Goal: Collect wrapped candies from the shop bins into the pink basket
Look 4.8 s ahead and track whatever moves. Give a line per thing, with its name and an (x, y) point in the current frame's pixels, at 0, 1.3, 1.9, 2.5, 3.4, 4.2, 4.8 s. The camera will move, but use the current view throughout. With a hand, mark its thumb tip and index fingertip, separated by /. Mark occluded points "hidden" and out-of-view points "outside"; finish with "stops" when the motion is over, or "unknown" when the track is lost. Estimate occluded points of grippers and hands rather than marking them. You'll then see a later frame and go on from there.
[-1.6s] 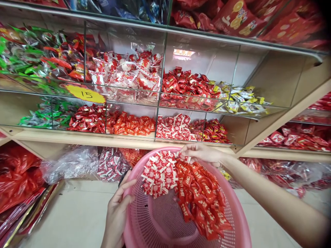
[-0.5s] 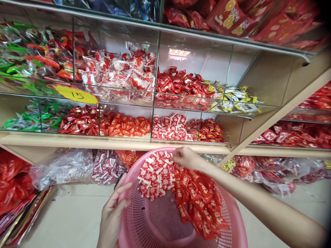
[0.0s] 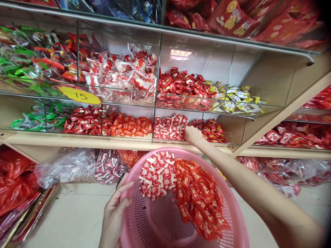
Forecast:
red and white wrapped candy: hidden hidden hidden (188, 129) (141, 193) hidden hidden
right hand: (186, 134)/(184, 132) (167, 162)/(165, 162) unknown

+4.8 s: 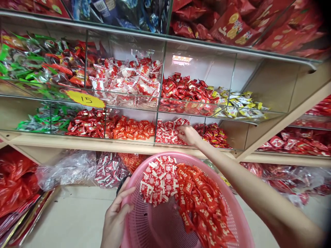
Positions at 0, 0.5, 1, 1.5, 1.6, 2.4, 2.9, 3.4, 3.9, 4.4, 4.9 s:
red and white wrapped candy: hidden (181, 131) (160, 160) (150, 170) hidden hidden hidden hidden hidden hidden hidden
right hand: (181, 134)/(177, 130) (180, 133)/(179, 132) (165, 164)/(163, 162) (154, 174)/(154, 174) (160, 163)/(159, 162) (175, 162)/(169, 158) (175, 163)/(170, 158) (175, 165)/(168, 160) (183, 138)/(178, 137) (180, 140)/(174, 134) (182, 142)/(179, 141)

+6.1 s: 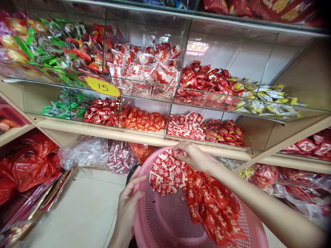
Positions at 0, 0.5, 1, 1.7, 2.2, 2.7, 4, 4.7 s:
pink plastic basket: (198, 203) (198, 203) (196, 202) (196, 201) (197, 207) (197, 206) (195, 196) (196, 199)
red and white wrapped candy: (174, 152) (171, 159) hidden hidden hidden hidden hidden hidden
red and white wrapped candy: hidden hidden hidden (195, 127) (194, 152) (171, 157) hidden hidden
right hand: (175, 155)/(173, 154) (173, 161)/(173, 161) (177, 149)/(177, 149) (194, 132)/(194, 131) (196, 155)/(192, 152) (172, 160)/(168, 158) (187, 128)/(181, 124) (187, 130)/(186, 129)

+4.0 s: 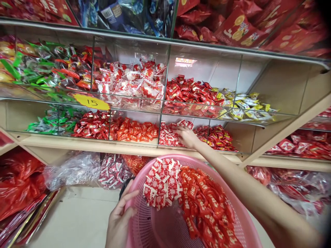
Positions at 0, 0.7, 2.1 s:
red and white wrapped candy: hidden (179, 136) (148, 178)
right hand: (179, 136)/(173, 133) (179, 139)/(178, 137) (153, 186)/(153, 185)

